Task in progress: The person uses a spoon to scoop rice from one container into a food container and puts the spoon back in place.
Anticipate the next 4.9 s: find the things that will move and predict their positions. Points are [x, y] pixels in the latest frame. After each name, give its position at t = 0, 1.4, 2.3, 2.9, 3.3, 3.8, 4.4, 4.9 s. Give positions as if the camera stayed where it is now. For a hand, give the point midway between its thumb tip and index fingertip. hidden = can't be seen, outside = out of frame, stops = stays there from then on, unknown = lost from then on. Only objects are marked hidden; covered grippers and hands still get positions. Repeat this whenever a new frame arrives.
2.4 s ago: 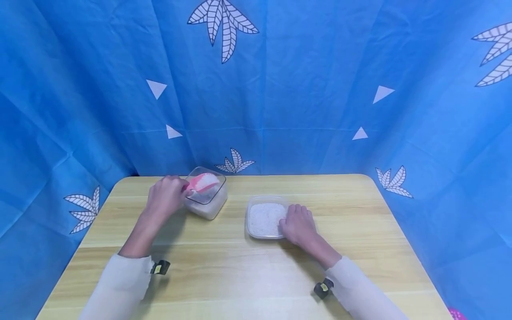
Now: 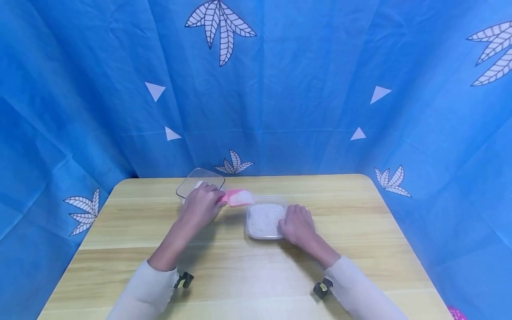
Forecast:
pink plastic scoop: [237, 198] [247, 199] [260, 210] [265, 211] [265, 211] [263, 208] [252, 195] [244, 188]
left hand: [222, 198] [232, 198] [246, 205] [247, 204] [249, 205] [248, 202] [237, 194] [229, 188]

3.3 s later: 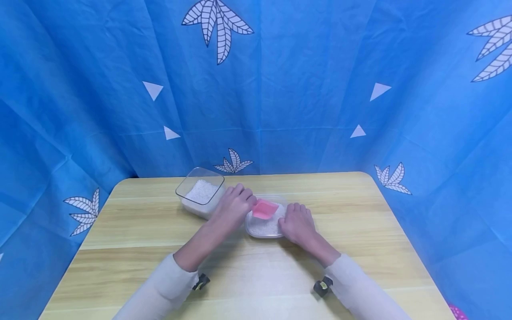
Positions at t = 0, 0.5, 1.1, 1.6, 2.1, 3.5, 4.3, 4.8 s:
pink plastic scoop: [264, 210] [262, 207] [251, 193] [243, 187] [234, 182] [208, 177] [202, 186] [201, 189]
left hand: [248, 204] [247, 201] [236, 193] [228, 187] [218, 183] [192, 180] [186, 186] [186, 189]

